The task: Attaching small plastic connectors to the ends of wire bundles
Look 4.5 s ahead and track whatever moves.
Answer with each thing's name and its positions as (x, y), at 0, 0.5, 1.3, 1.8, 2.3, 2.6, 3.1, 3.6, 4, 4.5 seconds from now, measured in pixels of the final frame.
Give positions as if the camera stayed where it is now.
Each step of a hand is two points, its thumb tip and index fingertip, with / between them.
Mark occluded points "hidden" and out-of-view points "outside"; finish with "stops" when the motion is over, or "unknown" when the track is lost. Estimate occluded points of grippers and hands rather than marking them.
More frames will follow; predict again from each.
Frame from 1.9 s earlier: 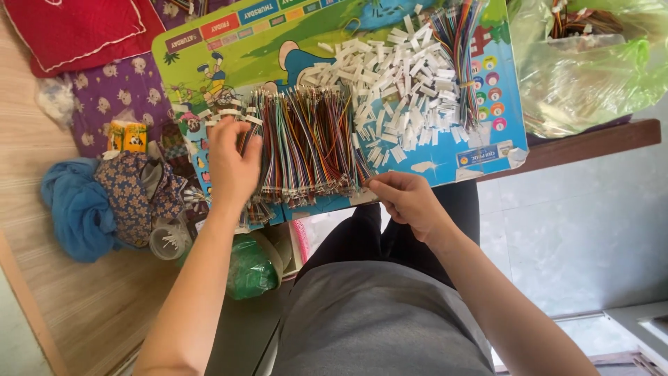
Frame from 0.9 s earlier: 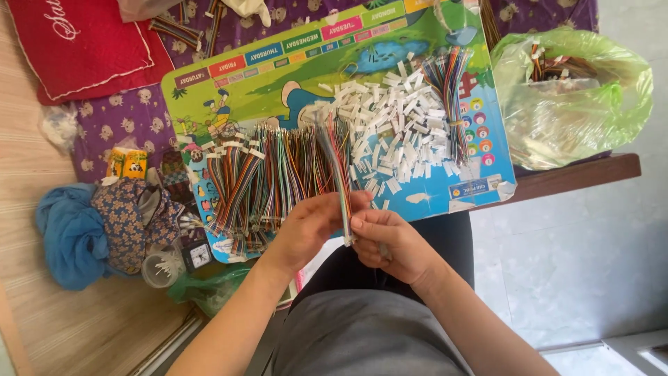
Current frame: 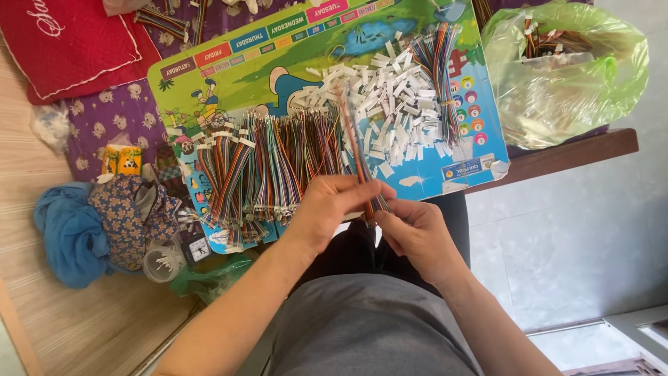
multicolored ribbon wire bundle: (357, 159) (374, 222) (377, 240) (376, 245) (375, 249) (373, 249) (372, 247) (371, 255) (361, 233) (346, 212)
handful of white plastic connectors: hidden hidden hidden hidden hidden hidden (433, 222) (429, 215) (426, 209) (422, 204)
left hand: (383, 183)/(390, 188) (397, 180)/(404, 186) (411, 215)/(412, 217) (410, 220)/(411, 221) (410, 221)/(413, 222) (408, 218)/(409, 221) (405, 214)/(406, 215) (406, 212)/(407, 214) (397, 190)/(400, 194) (376, 178)/(381, 181)
right hand: (375, 217)/(379, 236) (415, 198)/(405, 218) (407, 183)/(405, 202) (407, 189)/(401, 194) (404, 194)/(401, 196) (400, 191)/(394, 196) (402, 188)/(401, 209) (386, 183)/(390, 202) (388, 166)/(387, 179) (423, 188)/(391, 154)

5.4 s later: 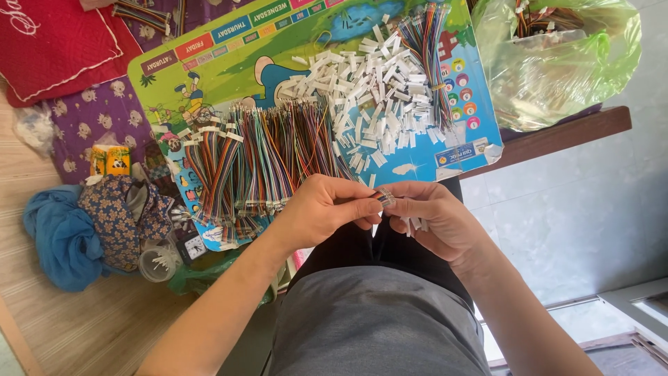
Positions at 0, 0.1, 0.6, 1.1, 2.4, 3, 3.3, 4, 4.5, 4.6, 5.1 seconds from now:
multicolored ribbon wire bundle: (350, 202) (349, 202) (330, 225) (331, 221) (360, 212) (340, 219) (330, 220) (359, 207) (366, 209) (361, 206) (357, 202)
small white plastic connector: (388, 200) (387, 200) (388, 202) (386, 203) (386, 206) (381, 208) (383, 209) (380, 208) (379, 211) (381, 208) (393, 202)
handful of white plastic connectors: (414, 222) (416, 223) (427, 222) (424, 222) (425, 223) (425, 229) (423, 228) (417, 219) (414, 213) (416, 215) (429, 225)
left hand: (382, 206)/(383, 208) (381, 209)/(383, 213) (379, 218)/(377, 225) (375, 217)/(373, 223) (371, 215)/(373, 222) (367, 217)/(368, 222) (368, 216)/(370, 223) (365, 214)/(366, 222) (369, 218)/(372, 229) (371, 216)/(375, 223) (371, 201)/(371, 198)
right hand: (385, 208)/(375, 191) (386, 210)/(376, 197) (396, 209)/(386, 195) (392, 208)/(382, 191) (392, 212)/(383, 197) (385, 213)/(377, 202) (387, 215)/(380, 203) (380, 215)/(379, 207) (379, 219)/(378, 211) (381, 215)/(379, 208) (393, 207)/(389, 203)

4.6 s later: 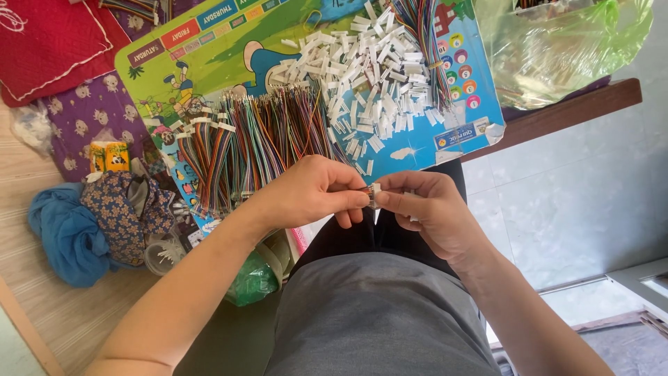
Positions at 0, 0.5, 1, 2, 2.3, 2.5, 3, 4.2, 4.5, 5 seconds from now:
multicolored ribbon wire bundle: (355, 192) (350, 189) (352, 188) (318, 193) (315, 193) (315, 192) (317, 189) stops
small white plastic connector: (376, 193) (387, 186) (387, 185) (386, 188) (386, 189) (385, 187) (383, 186) (383, 184) (381, 184) (379, 193)
handful of white plastic connectors: (412, 199) (425, 210) (426, 209) (425, 210) (425, 210) (424, 209) (421, 208) (415, 188) (417, 187) (410, 195)
left hand: (364, 202)/(369, 209) (364, 187)/(364, 184) (368, 183)/(362, 179) (364, 185)/(357, 186) (363, 187)/(357, 186) (364, 186)/(358, 185) (362, 187)/(361, 186) (368, 181)/(369, 192) (364, 188)/(364, 204) (364, 191)/(363, 210)
right hand: (375, 201)/(374, 194) (388, 192)/(383, 189) (389, 191)/(384, 186) (387, 192)/(384, 185) (386, 193)/(383, 186) (384, 192)/(381, 183) (384, 191)/(379, 182) (379, 188)/(378, 180) (379, 190)/(378, 182) (377, 199)/(377, 194)

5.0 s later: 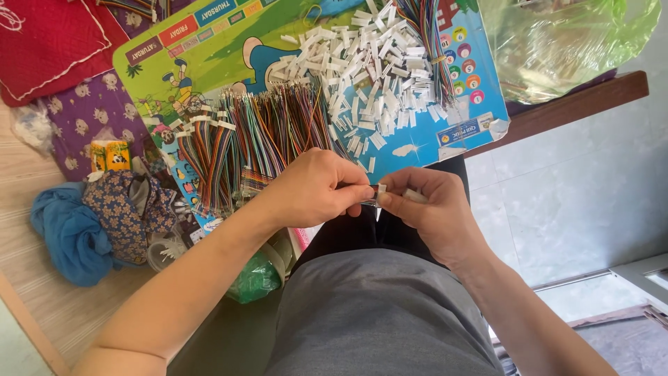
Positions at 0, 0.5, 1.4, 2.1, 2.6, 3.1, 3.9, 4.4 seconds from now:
multicolored ribbon wire bundle: (313, 188) (313, 189) (317, 178) (316, 178) (309, 183) (213, 160) stops
small white plastic connector: (381, 193) (385, 187) (391, 181) (391, 182) (383, 184) (219, 111) (225, 118) (225, 118)
handful of white plastic connectors: (413, 195) (417, 191) (426, 208) hidden hidden (428, 182) (392, 199) (367, 210)
left hand: (366, 192)/(365, 211) (368, 188)/(354, 204) (376, 180)/(370, 176) (381, 189)/(367, 192) (377, 190)/(361, 197) (227, 132)/(214, 124) (267, 168)/(263, 185) (305, 185)/(283, 199)
right hand: (379, 200)/(380, 194) (381, 193)/(382, 186) (391, 185)/(387, 183) (387, 188)/(384, 184) (381, 190)/(377, 184) (418, 142)/(401, 157) (373, 167)/(360, 174) (340, 181)/(331, 190)

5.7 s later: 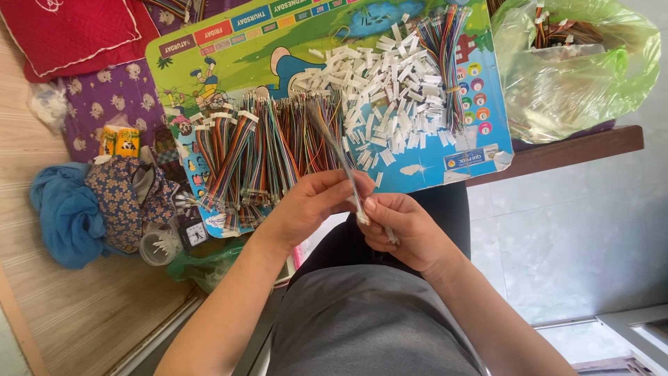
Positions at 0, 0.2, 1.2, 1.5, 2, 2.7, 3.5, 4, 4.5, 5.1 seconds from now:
multicolored ribbon wire bundle: (342, 162) (353, 147) (357, 178) (387, 237) (370, 235) (348, 223) (358, 205) (344, 221) (344, 217) (376, 214)
small white plastic connector: hidden hidden hidden hidden hidden (411, 189) (400, 203) (400, 210) (396, 209) (395, 216)
handful of white plastic connectors: (390, 234) (402, 235) (439, 219) (454, 212) (444, 210) (435, 209) (434, 225) (444, 224) (440, 221) (439, 211)
left hand: (354, 185)/(369, 190) (372, 190)/(355, 200) (357, 131)/(370, 127) (423, 207)/(429, 200) (423, 204)/(422, 205) (397, 196)/(400, 199) (400, 217)/(402, 220) (389, 221)/(389, 226) (384, 217)/(383, 222) (382, 220)/(384, 227)
right hand: (364, 201)/(363, 221) (392, 202)/(371, 217) (388, 240)/(380, 241) (426, 168)/(419, 203) (411, 169)/(411, 189) (425, 186)/(413, 167) (402, 210)/(394, 203) (410, 215)/(400, 201) (406, 214)/(396, 202) (401, 221)/(396, 209)

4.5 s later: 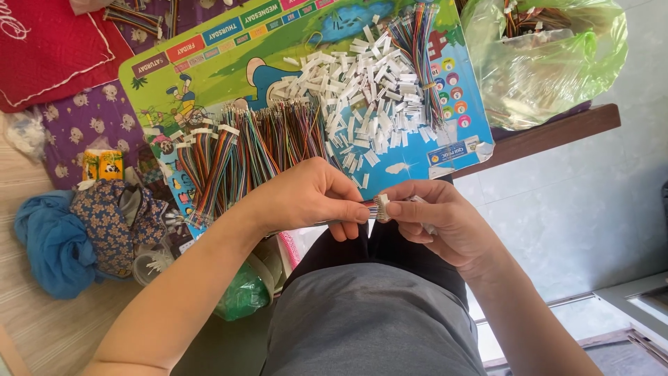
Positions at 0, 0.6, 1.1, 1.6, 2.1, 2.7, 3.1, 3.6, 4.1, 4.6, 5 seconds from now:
multicolored ribbon wire bundle: (329, 221) (365, 214) (362, 214) (364, 210) (362, 215) (327, 221) (322, 214) (300, 210) (188, 170) stops
multicolored ribbon wire bundle: hidden hidden hidden hidden hidden hidden hidden hidden (322, 159) (319, 167) (340, 141)
small white plastic connector: (382, 208) (383, 214) (377, 214) (375, 208) (379, 208) (377, 213) (380, 207) (362, 202) (202, 129) stops
handful of white plastic connectors: (424, 217) (422, 207) (417, 212) (412, 211) (416, 211) (413, 216) (420, 209) (401, 203) (404, 209) hidden hidden
left hand: (367, 219)/(368, 223) (367, 221)/(369, 228) (364, 223)/(365, 233) (370, 219)/(366, 231) (362, 207)/(364, 221) (367, 212)/(364, 233) (364, 214)/(358, 225) (352, 210)/(352, 221) (261, 168)/(258, 176) (320, 188)/(319, 206) (351, 178)/(347, 180)
right hand: (390, 213)/(380, 202) (386, 220)/(381, 209) (378, 220)/(378, 211) (376, 216)/(376, 209) (378, 215)/(376, 208) (372, 215)/(373, 210) (381, 215)/(381, 206) (364, 208)/(366, 200) (387, 170)/(375, 181) (332, 195)/(329, 209) (358, 204)/(361, 226)

